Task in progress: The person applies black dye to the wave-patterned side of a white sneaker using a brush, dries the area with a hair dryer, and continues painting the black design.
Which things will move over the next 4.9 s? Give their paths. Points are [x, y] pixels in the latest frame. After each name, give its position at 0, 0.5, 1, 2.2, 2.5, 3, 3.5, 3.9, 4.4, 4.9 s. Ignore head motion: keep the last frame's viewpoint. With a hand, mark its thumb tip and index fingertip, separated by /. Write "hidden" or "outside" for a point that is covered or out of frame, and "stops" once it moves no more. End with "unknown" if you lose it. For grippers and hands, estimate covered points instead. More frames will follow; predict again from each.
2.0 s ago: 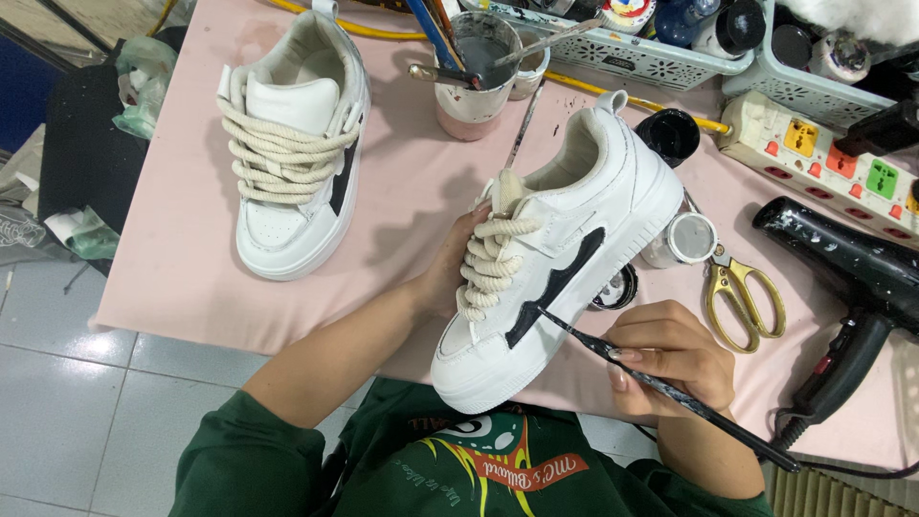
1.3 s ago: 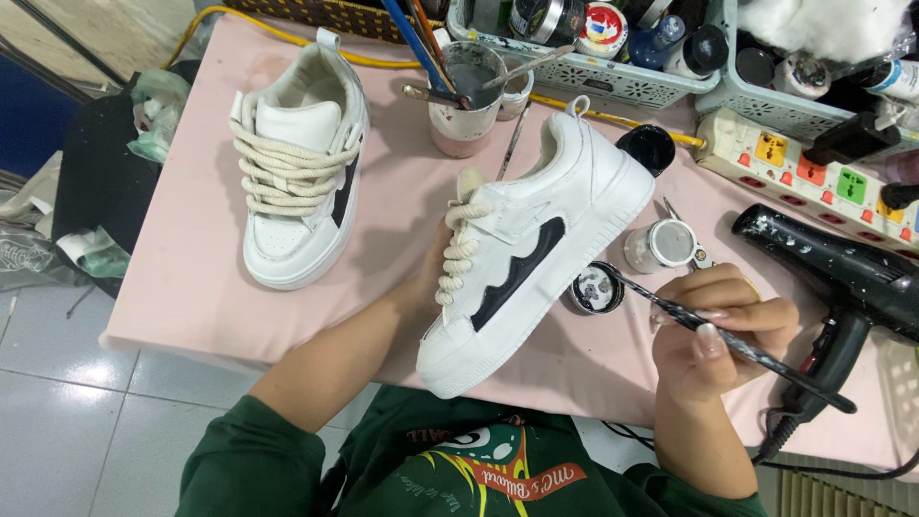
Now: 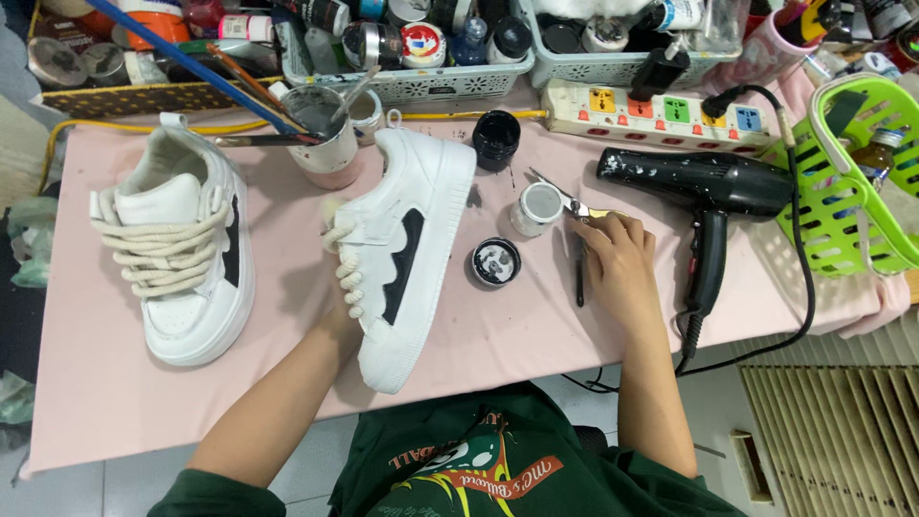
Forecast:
white sneaker with black wave pattern: [402, 251] [379, 251] [410, 244] [409, 246] [408, 246] [416, 243] [409, 244] [411, 242] [408, 249] [413, 249]
thin black paintbrush: [579, 261] [548, 283] stops
black hair dryer: [704, 182] [697, 179] [733, 168] [678, 214] [684, 201] [691, 229] [661, 252] [665, 250] [668, 204] [657, 218]
left hand: [354, 228]/[357, 259] [349, 231]/[344, 266] [354, 230]/[357, 245] [341, 222]/[358, 253] [346, 220]/[353, 256] [347, 224]/[375, 242] [345, 224]/[355, 255] [345, 224]/[361, 252] [344, 225]/[362, 255] [347, 226]/[352, 264]
right hand: [590, 252]/[573, 221] [679, 244]/[718, 229] [703, 252]/[732, 248] [618, 270]/[651, 240] [631, 267]/[668, 243] [641, 261]/[687, 228] [627, 266]/[678, 217] [646, 277]/[674, 224] [621, 258]/[655, 237] [612, 268]/[657, 241]

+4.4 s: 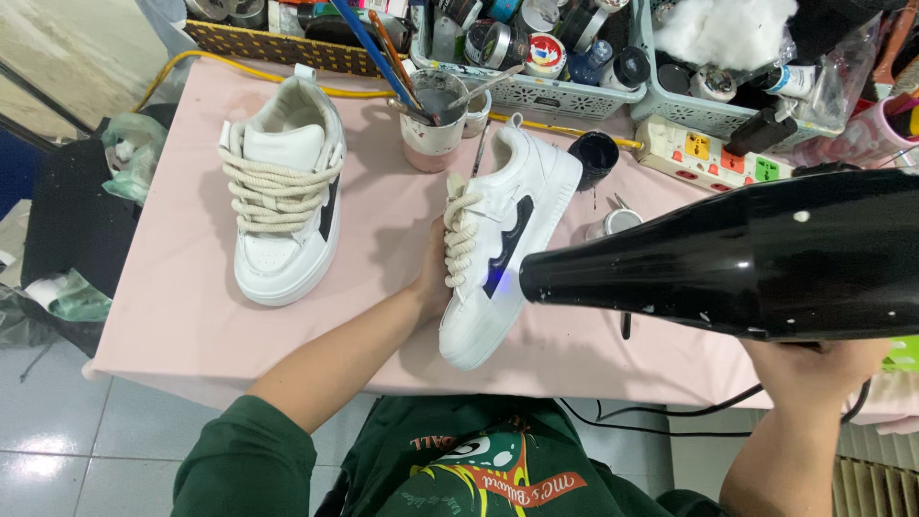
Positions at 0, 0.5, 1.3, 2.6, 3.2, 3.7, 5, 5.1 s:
thin black paintbrush: [626, 319] [626, 319] [626, 319] [626, 319] [688, 280] [680, 311] [629, 282] [630, 281]
black hair dryer: [783, 258] [772, 268] [766, 276] [776, 239] [766, 235] stops
left hand: [452, 205]/[463, 237] [454, 207]/[449, 243] [458, 207]/[450, 246] [454, 207]/[443, 246] [463, 199]/[455, 238] [474, 198]/[473, 232] [474, 200]/[489, 224] [473, 201]/[489, 223]
right hand: [732, 297]/[779, 285] [726, 304]/[784, 288] [734, 298]/[796, 277] [770, 289]/[809, 289] [675, 268]/[697, 259] [660, 308]/[669, 266] [590, 274]/[586, 274] [593, 274]/[588, 275]

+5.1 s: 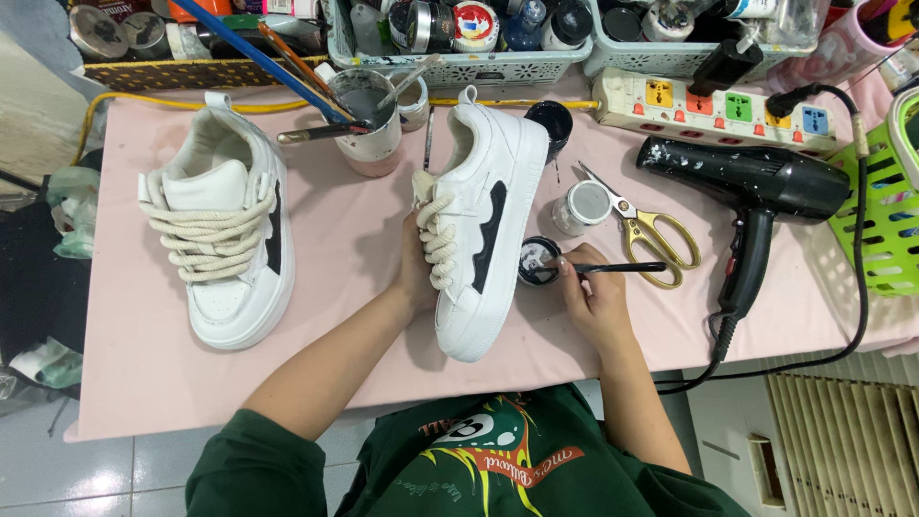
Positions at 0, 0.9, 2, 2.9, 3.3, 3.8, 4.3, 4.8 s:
thin black paintbrush: [599, 267] [588, 237] [579, 268] stops
right hand: [563, 261]/[557, 262] [557, 245]/[562, 239] [532, 269]/[542, 259] [530, 270]/[540, 262] [529, 271]/[539, 263] stops

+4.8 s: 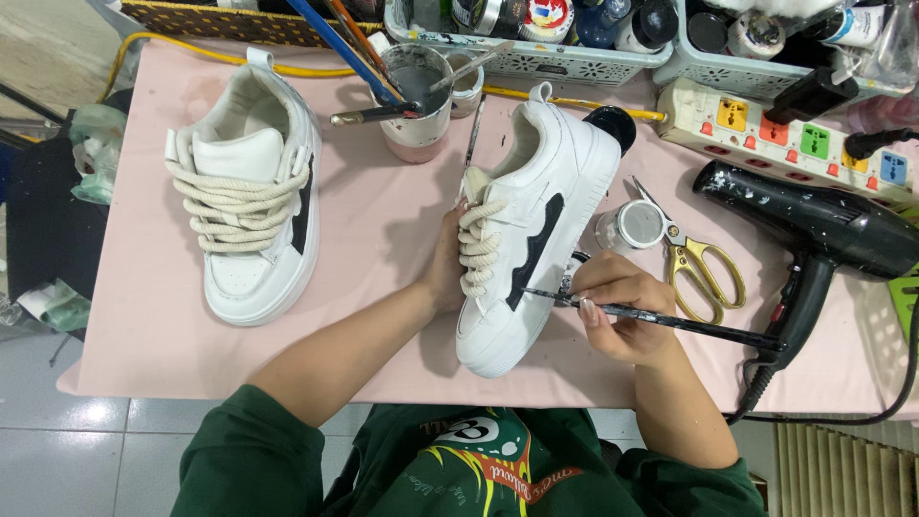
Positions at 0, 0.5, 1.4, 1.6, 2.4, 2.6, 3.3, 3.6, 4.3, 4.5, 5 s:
thin black paintbrush: [653, 317] [711, 282] [640, 343] [637, 343] [642, 340] [653, 331] [660, 331] [652, 334] [653, 329] [664, 321] [670, 312]
right hand: [582, 304]/[594, 299] [661, 271]/[669, 271] [559, 324]/[580, 316] [556, 321]/[577, 315] [561, 319]/[580, 318] [575, 313]/[593, 312] [576, 302]/[600, 303] [573, 306]/[596, 301] [578, 294]/[603, 294] [585, 287]/[610, 290] [594, 276]/[618, 280]

